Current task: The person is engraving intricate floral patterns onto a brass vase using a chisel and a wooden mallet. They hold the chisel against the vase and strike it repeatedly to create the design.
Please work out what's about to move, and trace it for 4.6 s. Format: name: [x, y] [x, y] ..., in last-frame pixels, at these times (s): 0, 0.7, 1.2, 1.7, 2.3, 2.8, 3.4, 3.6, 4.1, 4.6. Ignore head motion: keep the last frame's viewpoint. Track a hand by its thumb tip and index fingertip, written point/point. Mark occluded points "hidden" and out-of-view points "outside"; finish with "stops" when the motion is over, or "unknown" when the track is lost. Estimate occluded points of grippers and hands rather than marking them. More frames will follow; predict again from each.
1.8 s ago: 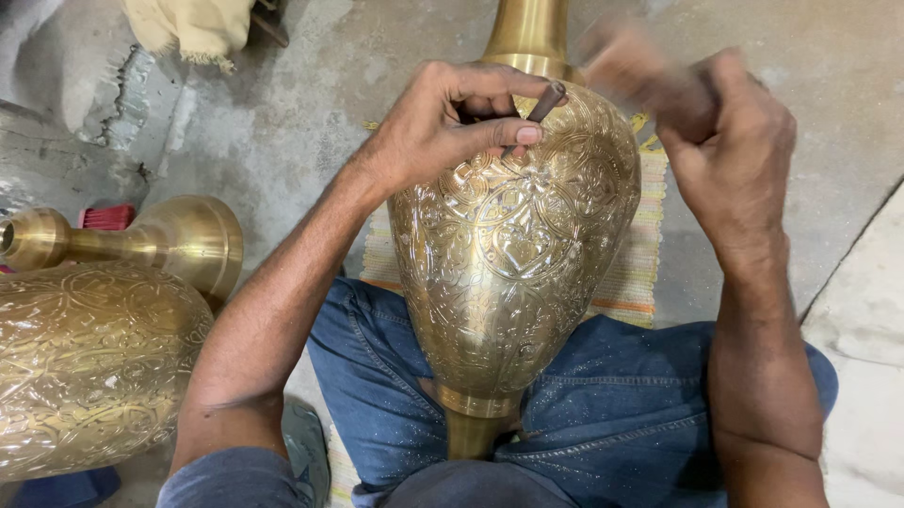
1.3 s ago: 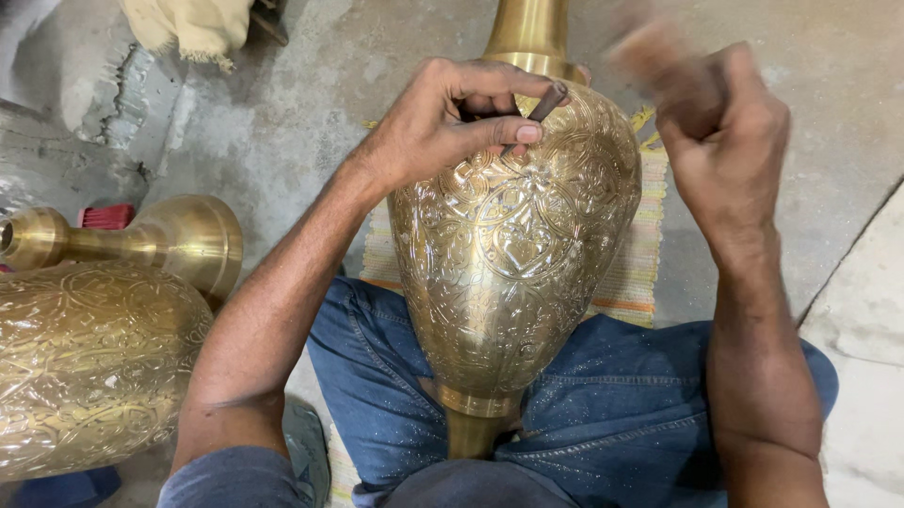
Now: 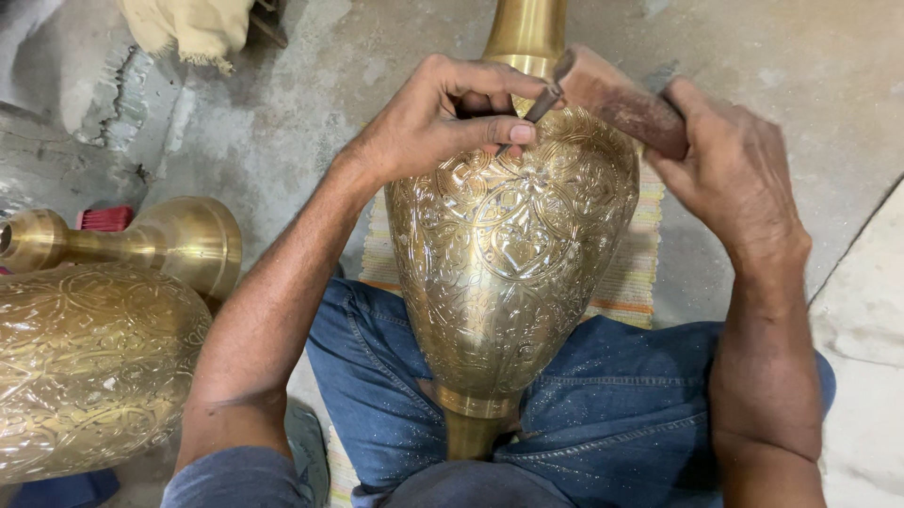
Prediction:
wooden mallet: [638, 113] [720, 63] [690, 69] [666, 69] [645, 104] [642, 98] [751, 60] [738, 59] [718, 65] [685, 72]
right hand: [653, 141]/[667, 122] [663, 103]/[697, 57] [654, 114]/[680, 77] [656, 120]/[672, 104] [660, 123]/[677, 104] [654, 110]/[677, 102] [684, 89]/[734, 44] [669, 102]/[712, 52] [660, 108]/[684, 71] [651, 135]/[670, 99]

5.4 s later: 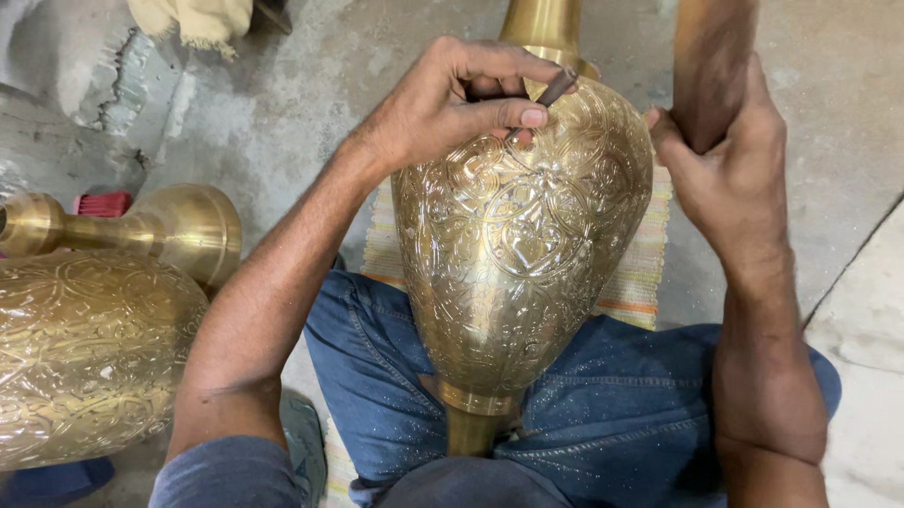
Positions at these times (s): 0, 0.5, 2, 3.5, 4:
small metal chisel: [547, 97] [546, 100] [397, 255] [374, 236] [379, 232]
wooden mallet: [710, 73] [647, 96] [697, 152] [684, 128] [695, 112]
left hand: [542, 119]/[563, 78] [540, 119]/[562, 76] [398, 227]/[416, 228] [383, 231]/[387, 224] [384, 222]/[398, 221]
right hand: [659, 126]/[696, 77] [661, 142]/[691, 118] [648, 99]/[622, 106] [649, 88]/[616, 121] [652, 106]/[659, 115]

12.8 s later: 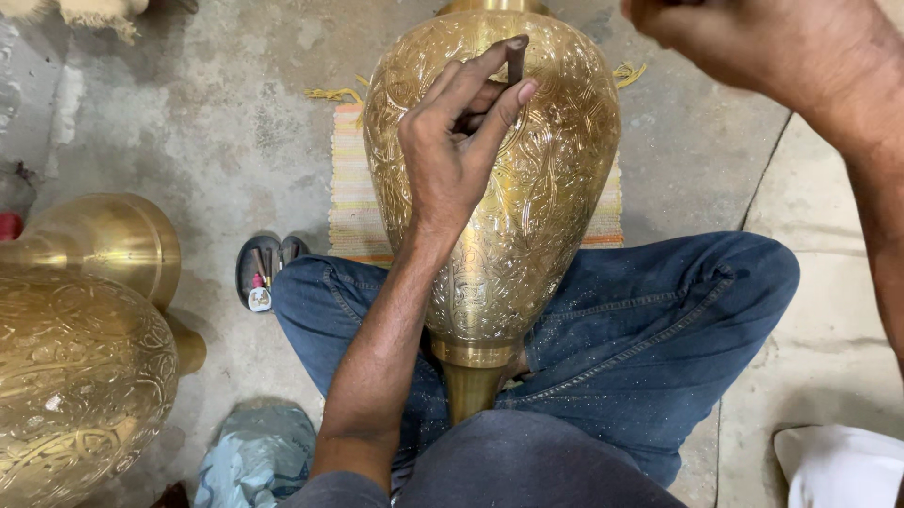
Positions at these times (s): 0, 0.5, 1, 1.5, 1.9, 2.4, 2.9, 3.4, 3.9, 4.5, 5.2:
wooden mallet: hidden hidden [621, 8] [605, 18] [707, 8] [708, 8] [617, 21] [615, 38] [606, 72] [698, 60] [618, 13]
right hand: [659, 25]/[689, 35] [672, 30]/[695, 29] [666, 39]/[700, 27] [656, 35]/[685, 31] [661, 27]/[688, 45] [663, 27]/[689, 29] [682, 36]/[697, 34] [686, 53]/[698, 34] [642, 91]/[651, 56] outside/[697, 10] [648, 40]/[689, 46]

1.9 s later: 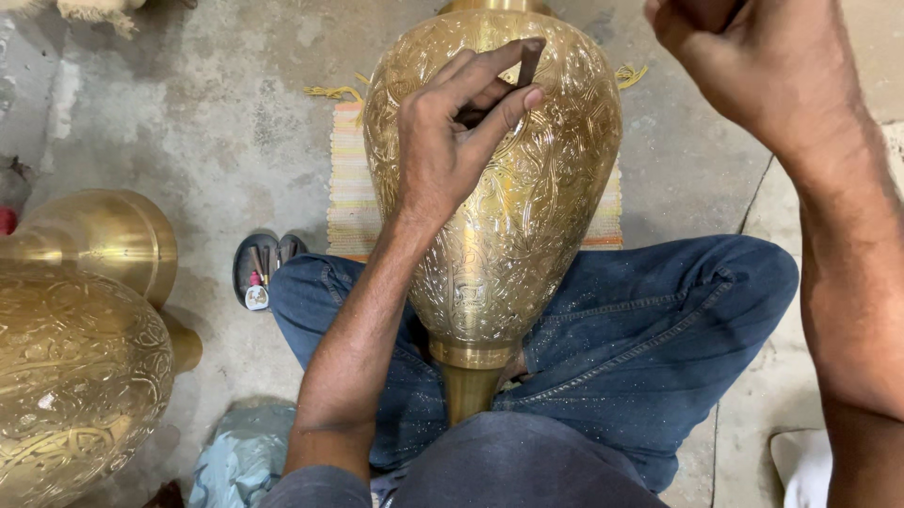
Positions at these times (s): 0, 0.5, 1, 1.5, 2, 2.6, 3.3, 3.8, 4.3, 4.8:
wooden mallet: [709, 11] [711, 12] [619, 23] [617, 40] [607, 74] [699, 63] [620, 15] [653, 9] [666, 16] [672, 14]
right hand: [663, 30]/[690, 48] [665, 29]/[691, 32] [684, 39]/[699, 37] [687, 56]/[700, 37] [643, 93]/[653, 59] [694, 0]/[699, 13] [650, 43]/[691, 49] [650, 44]/[686, 36] [648, 50]/[691, 52] [647, 55]/[679, 49]

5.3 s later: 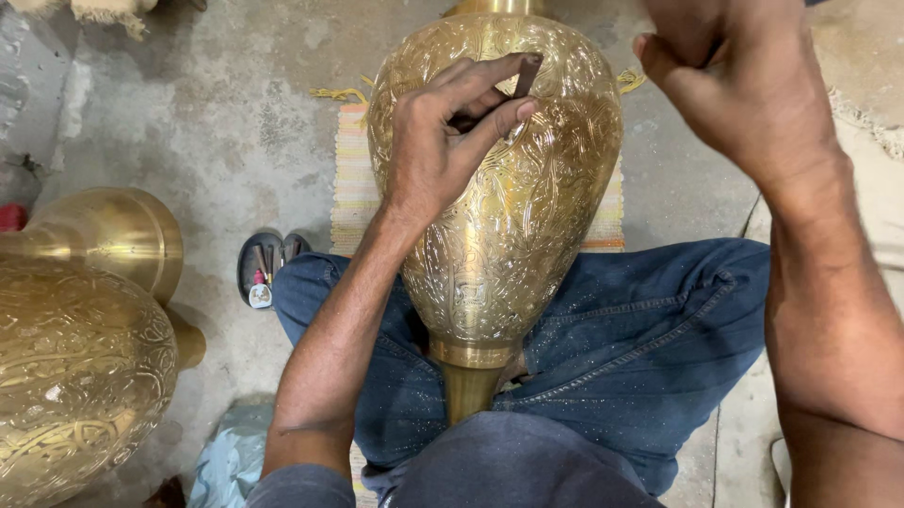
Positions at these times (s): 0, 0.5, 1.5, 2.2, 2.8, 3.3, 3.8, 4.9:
wooden mallet: [686, 25] [685, 30] [636, 18] [621, 43] [702, 25] [643, 29] [629, 35] [627, 38]
right hand: [649, 64]/[684, 53] [658, 70]/[669, 47] [698, 46]/[710, 19] [652, 76]/[683, 54] [677, 63]/[680, 52] [659, 86]/[686, 59] [694, 39]/[703, 43] [660, 94]/[678, 80]

